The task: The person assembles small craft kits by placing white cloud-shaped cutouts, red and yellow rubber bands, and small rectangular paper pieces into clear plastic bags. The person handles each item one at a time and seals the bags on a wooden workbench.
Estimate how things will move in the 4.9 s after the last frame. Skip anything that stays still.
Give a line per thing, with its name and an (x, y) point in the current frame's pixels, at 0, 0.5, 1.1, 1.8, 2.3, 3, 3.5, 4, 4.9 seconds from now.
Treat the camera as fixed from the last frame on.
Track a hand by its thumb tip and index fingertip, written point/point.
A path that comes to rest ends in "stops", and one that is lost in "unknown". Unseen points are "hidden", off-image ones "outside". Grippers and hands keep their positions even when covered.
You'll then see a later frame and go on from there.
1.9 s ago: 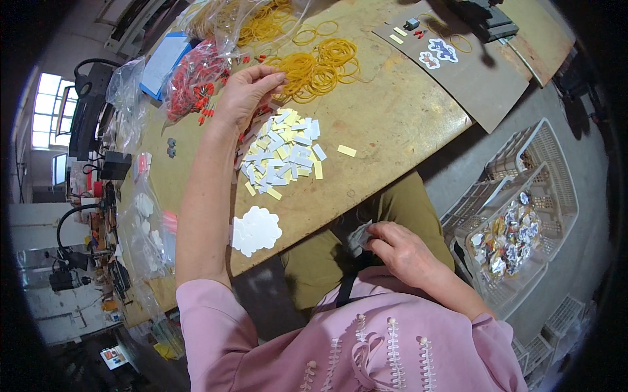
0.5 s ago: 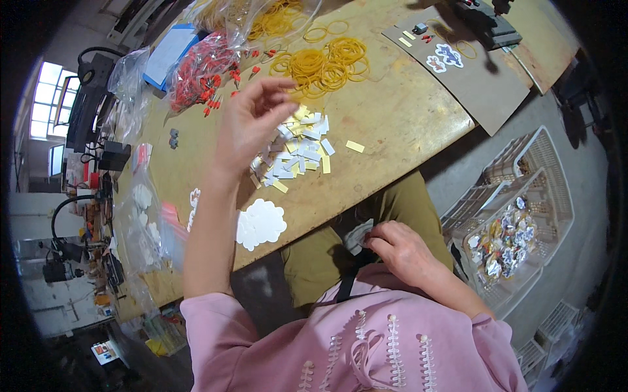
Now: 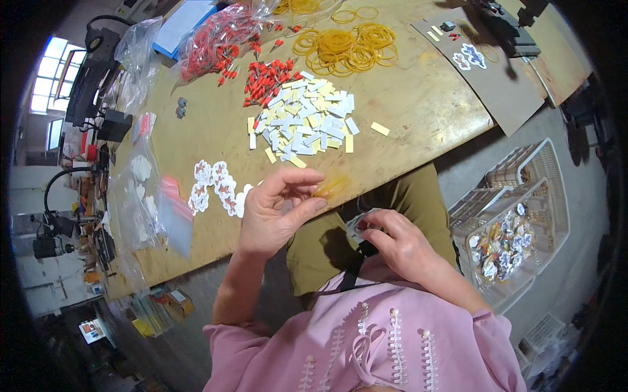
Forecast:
clear plastic zip bag: (359, 226) (354, 224) (349, 260) (346, 253) (347, 253) (346, 254) (352, 246) (356, 246) (519, 205)
bunch of yellow rubber bands: (332, 187) (364, 221) (346, 258) (344, 246) (343, 248) hidden hidden hidden hidden
left hand: (322, 203)/(319, 177) (350, 236)/(350, 229) (339, 272)/(337, 260) (338, 260)/(339, 252) (338, 277)/(334, 260) (340, 267)/(339, 249) (340, 246)/(340, 244) (341, 248)/(344, 241) (191, 225)/(176, 220)
right hand: (375, 246)/(371, 235) (368, 251)/(355, 239) (355, 273)/(346, 264) (359, 264)/(350, 254) (360, 266)/(350, 256) (359, 259)/(351, 255) (360, 242)/(359, 234) (368, 231)/(366, 232) (514, 191)/(513, 187)

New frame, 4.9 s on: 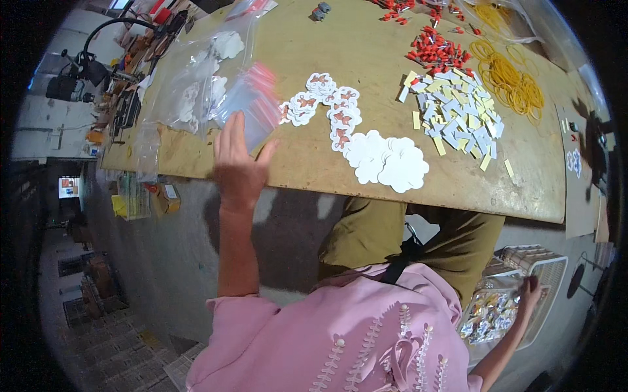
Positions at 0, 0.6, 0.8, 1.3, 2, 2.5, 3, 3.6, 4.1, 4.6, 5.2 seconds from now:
clear plastic zip bag: (247, 122) (251, 126) (245, 130) (415, 252) (427, 237) (426, 231) (413, 247) (415, 244) (424, 227) (410, 245) (409, 248)
white cloud-shaped cutout: hidden hidden hidden hidden hidden (384, 168) (384, 168) (384, 174) (410, 214) (406, 245) (407, 248)
left hand: (260, 133)/(249, 119) (253, 137)/(249, 140) (242, 145)/(239, 144) (390, 260)/(408, 261) (400, 236)/(415, 230) (407, 232)/(408, 229) (398, 257)/(400, 252) (379, 195)/(388, 176) (391, 213)/(397, 204) (393, 245)/(402, 239) (401, 241)/(401, 241)
right hand: (527, 277)/(528, 274) (518, 255)/(517, 253) (501, 245)/(500, 239) (427, 251)/(420, 260) (427, 240)/(423, 250) (415, 242)/(416, 255) (420, 262)/(420, 250) (424, 265)/(420, 251) (426, 253)/(425, 240) (411, 264)/(409, 250) (411, 266)/(409, 252)

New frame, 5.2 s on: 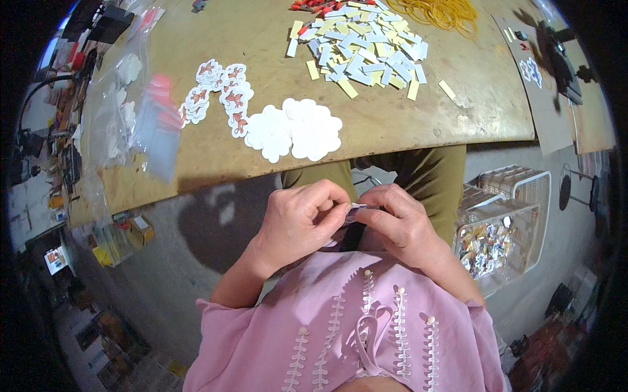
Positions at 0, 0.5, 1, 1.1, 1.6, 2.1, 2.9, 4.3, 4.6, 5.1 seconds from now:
clear plastic zip bag: (355, 212) (350, 220) (357, 234) (353, 235) (358, 225) (353, 217) (357, 208) (359, 200) (361, 188) (366, 189)
white cloud-shaped cutout: (354, 212) (349, 219) (357, 234) (353, 235) (358, 225) (351, 219) hidden hidden hidden hidden
small cutout with orange cartoon print: (238, 124) (238, 124) (238, 124) (238, 124) (238, 124) (238, 124) (241, 118) (249, 162) (350, 209) (349, 205)
left hand: (345, 206)/(344, 206) (345, 230)/(340, 220) (347, 230)/(340, 220) (344, 225)/(339, 216) (340, 222)/(346, 217) (285, 169)/(279, 145) (240, 135)/(236, 113) (235, 169)/(239, 157) (338, 224)/(346, 204) (334, 208)/(338, 202)
right hand: (367, 228)/(358, 214) (370, 227)/(362, 219) (367, 231)/(363, 225) (367, 233)/(362, 225) (368, 224)/(372, 211) (376, 225)/(371, 218) (376, 217)/(372, 211) (375, 218)/(368, 204) (364, 224)/(356, 203) (365, 227)/(361, 209)

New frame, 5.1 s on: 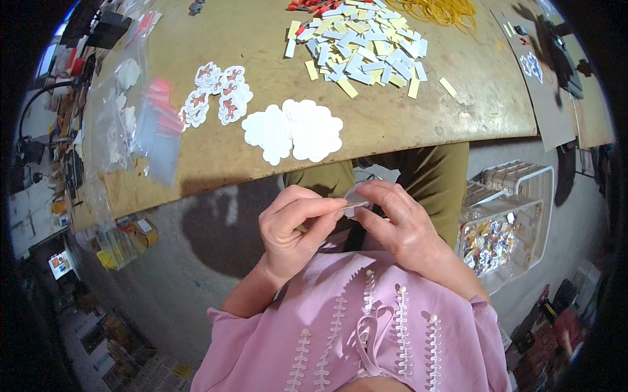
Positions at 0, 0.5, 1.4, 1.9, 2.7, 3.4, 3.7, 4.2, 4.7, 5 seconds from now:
clear plastic zip bag: (368, 189) (351, 201) (372, 201) (372, 200) (377, 186) (402, 179) (410, 178) (408, 178) (403, 178) (400, 177)
small rectangular paper strips: (311, 70) (311, 70) (304, 69) (339, 86) (381, 185) hidden hidden hidden hidden hidden
bunch of yellow rubber bands: hidden hidden hidden hidden hidden (414, 12) (413, 14) (414, 21) outside (431, 16)
left hand: (337, 209)/(341, 203) (333, 208)/(343, 193) (310, 77)/(300, 64) (342, 94)/(341, 82) (366, 188)/(378, 175) (397, 16)/(394, 5) (402, 24)/(400, 9) (397, 25)/(391, 21) outside (436, 19)/(426, 19)
right hand: (368, 227)/(364, 209) (371, 227)/(365, 209) (387, 220)/(384, 206) (386, 220)/(382, 207) (385, 213)/(386, 196) (410, 210)/(411, 195) (420, 206)/(423, 193) (414, 206)/(416, 192) (408, 206)/(412, 191) (395, 215)/(409, 192)

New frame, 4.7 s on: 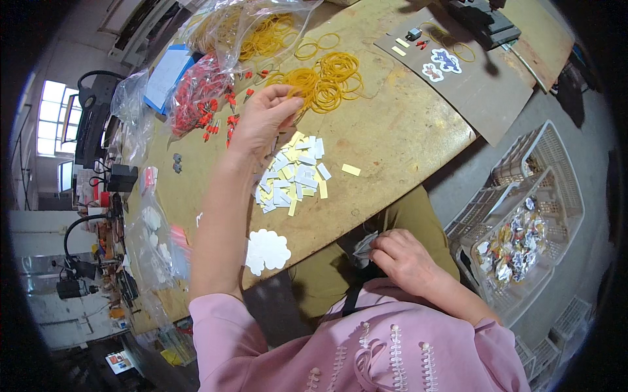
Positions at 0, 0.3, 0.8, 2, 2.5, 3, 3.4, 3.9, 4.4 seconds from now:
clear plastic zip bag: (365, 249) (364, 249) (366, 249) (336, 276) (345, 263) (335, 289) (332, 288) (333, 250) (329, 244)
bunch of yellow rubber bands: (298, 103) (326, 100) (305, 94) (329, 274) (343, 267) (334, 284) (331, 270) (327, 250) (324, 249)
small red plastic pieces: hidden hidden hidden hidden hidden (238, 178) (238, 178) (245, 163) (237, 164)
left hand: (299, 94)/(296, 92) (331, 99)/(326, 104) (309, 91)/(306, 89) (307, 272)/(307, 263) (324, 273)/(320, 267) (334, 300)/(330, 290) (331, 298)/(328, 287) (243, 166)/(239, 163) (238, 171)/(237, 158)
right hand: (378, 269)/(376, 257) (372, 279)/(375, 258) (384, 266)/(379, 257) (344, 288)/(332, 272) (347, 290)/(336, 277) (349, 301)/(339, 290) (348, 296)/(339, 285) (345, 240)/(343, 235) (347, 249)/(343, 245)

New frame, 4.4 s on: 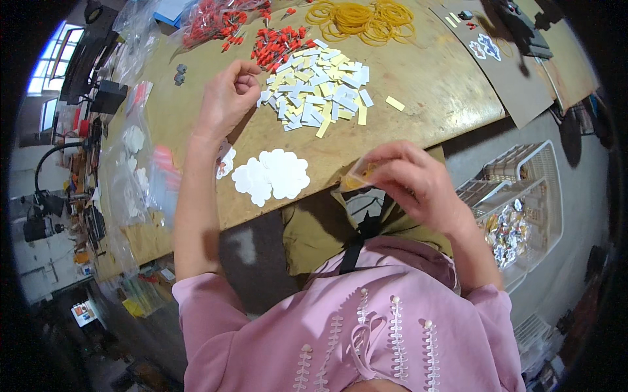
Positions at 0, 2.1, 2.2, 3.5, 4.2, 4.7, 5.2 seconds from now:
clear plastic zip bag: (359, 176) (355, 215) (356, 215) (362, 221) (363, 219) (365, 225) (361, 226)
white cloud-shaped cutout: hidden hidden hidden hidden (366, 225) (364, 235) (362, 236)
bunch of yellow rubber bands: (353, 181) hidden hidden hidden (364, 226) (366, 235) (362, 237)
small grey block: (180, 78) (334, 217) (338, 217) hidden hidden hidden hidden
left hand: (255, 87)/(257, 74) (341, 224)/(338, 191) (348, 229)/(347, 194) (346, 228)/(342, 226) (352, 212)/(358, 203) (350, 216)/(356, 209) (359, 220)/(361, 213)
right hand: (378, 185)/(377, 178) (360, 233)/(358, 219) (359, 235)/(358, 220) (376, 217)/(371, 210) (389, 224)/(383, 212) (379, 208)/(375, 201) (380, 214)/(375, 195)

